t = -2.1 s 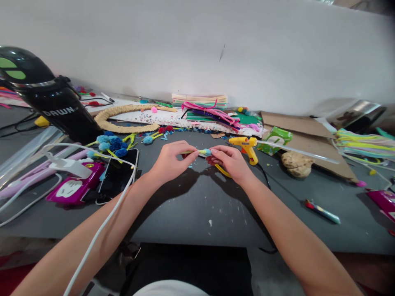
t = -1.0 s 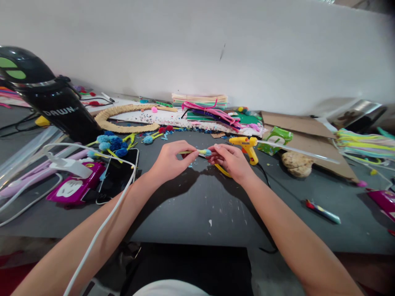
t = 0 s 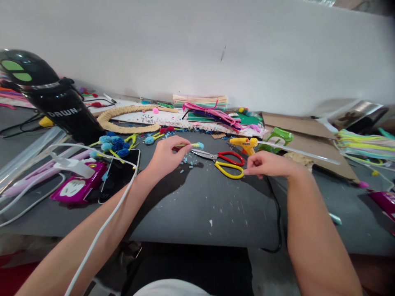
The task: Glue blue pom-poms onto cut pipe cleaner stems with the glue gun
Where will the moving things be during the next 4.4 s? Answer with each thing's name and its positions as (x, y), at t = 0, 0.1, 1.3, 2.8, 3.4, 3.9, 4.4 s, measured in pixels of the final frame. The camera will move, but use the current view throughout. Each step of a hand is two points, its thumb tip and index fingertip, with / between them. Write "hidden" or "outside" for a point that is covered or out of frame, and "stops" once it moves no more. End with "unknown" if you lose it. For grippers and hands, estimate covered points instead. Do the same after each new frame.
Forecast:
yellow hot glue gun: (246, 144) (246, 144) (231, 147) (233, 146) (243, 144) stops
right hand: (244, 173)/(254, 175) (246, 166)/(260, 171) (222, 157)/(220, 155) (225, 155)/(222, 153) (237, 154)/(242, 152) (247, 166)/(254, 177) (196, 164)/(189, 161)

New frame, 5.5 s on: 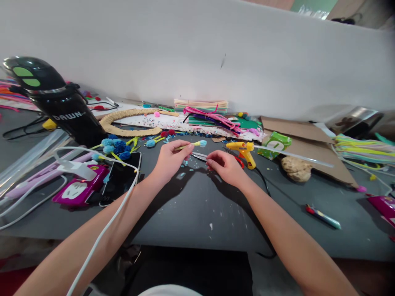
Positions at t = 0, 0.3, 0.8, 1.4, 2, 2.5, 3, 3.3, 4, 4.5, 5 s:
yellow-green pipe cleaner stem with light blue pom-pom: (200, 143) (199, 142) (206, 147) (207, 149) (207, 148) (202, 144) (205, 147) (205, 147) (208, 149) stops
left hand: (195, 147)/(193, 148) (195, 145)/(193, 147) (201, 151)/(200, 151) (204, 153)/(202, 158) (201, 153)/(200, 154) (196, 150)/(199, 149) (199, 154)/(203, 151) (199, 154)/(203, 152) (200, 154)/(204, 152) stops
right hand: (208, 162)/(207, 161) (205, 163)/(203, 162) (203, 156)/(201, 157) (205, 155)/(205, 154) (205, 156)/(205, 159) (220, 146)/(220, 147) (212, 150)/(212, 151) (211, 149)/(211, 151) (216, 151)/(213, 145) (214, 153)/(211, 149) (213, 153)/(211, 150)

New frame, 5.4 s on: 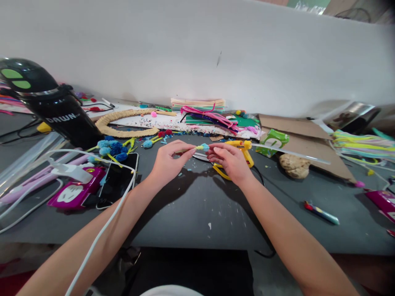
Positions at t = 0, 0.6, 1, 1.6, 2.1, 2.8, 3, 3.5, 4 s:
yellow-green pipe cleaner stem with light blue pom-pom: (202, 147) (202, 152) (196, 149) (196, 150) (193, 148) (193, 149) (193, 149) stops
yellow hot glue gun: (242, 146) (242, 146) (242, 146) (238, 143) (225, 149) (224, 149) (224, 149) (225, 149) (244, 143)
left hand: (196, 152)/(198, 151) (199, 157)/(200, 155) (195, 153)/(193, 156) (194, 153)/(192, 155) (192, 152)/(189, 157) (193, 152)/(189, 157) (192, 152)/(188, 157) (192, 152)/(189, 157) (192, 150)/(189, 154)
right hand: (214, 148)/(210, 148) (209, 155)/(206, 150) (227, 171)/(240, 182) (231, 151)/(232, 149) (219, 159)/(216, 159) (219, 160)/(216, 159) (218, 160)/(216, 159) (220, 159)/(217, 158) (235, 151)/(236, 149)

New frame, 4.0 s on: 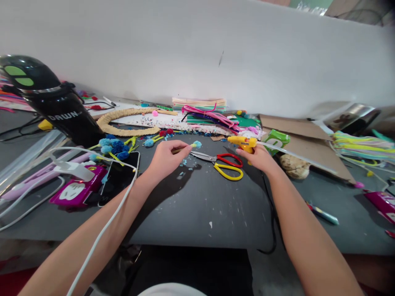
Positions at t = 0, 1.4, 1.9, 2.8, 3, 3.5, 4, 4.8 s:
yellow-green pipe cleaner stem with light blue pom-pom: (195, 145) (194, 143) (198, 144) (203, 147) (203, 148) (200, 145) (203, 149) (203, 149)
left hand: (194, 149)/(191, 153) (193, 147)/(191, 152) (197, 148)/(195, 154) (201, 151)/(198, 159) (200, 152)/(198, 160) (199, 151)/(196, 157) (203, 154)/(199, 160) (203, 154)/(199, 160)
right hand: (236, 151)/(237, 149) (202, 162)/(199, 162) (200, 160)/(201, 160) (204, 155)/(202, 157) (202, 157)/(200, 159) (210, 151)/(211, 154) (207, 152)/(208, 154) (213, 151)/(212, 149)

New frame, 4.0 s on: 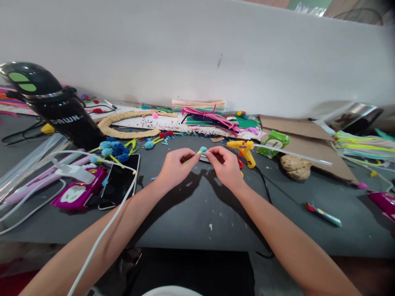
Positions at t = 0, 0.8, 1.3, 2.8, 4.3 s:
yellow-green pipe cleaner stem with light blue pom-pom: (202, 150) (202, 151) (204, 155) (192, 148) (202, 149)
left hand: (202, 156)/(199, 162) (202, 156)/(199, 162) (203, 160)/(200, 165) (192, 151)/(188, 158) (202, 154)/(200, 160)
right hand: (207, 154)/(207, 156) (212, 152)/(212, 151) (208, 158)/(206, 153) (189, 170)/(184, 166) (202, 160)/(210, 157)

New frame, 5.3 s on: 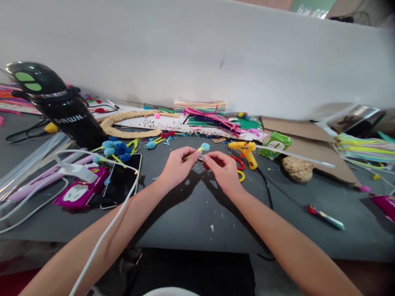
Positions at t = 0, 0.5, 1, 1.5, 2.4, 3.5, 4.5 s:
yellow-green pipe cleaner stem with light blue pom-pom: (203, 148) (202, 146) (205, 151) (202, 149) (204, 155) (205, 159) (205, 159)
left hand: (202, 153)/(199, 159) (200, 151)/(197, 158) (203, 156)/(200, 163) (201, 155)/(199, 160) (202, 160)/(201, 164) (204, 162)/(201, 167) (204, 163)/(201, 168)

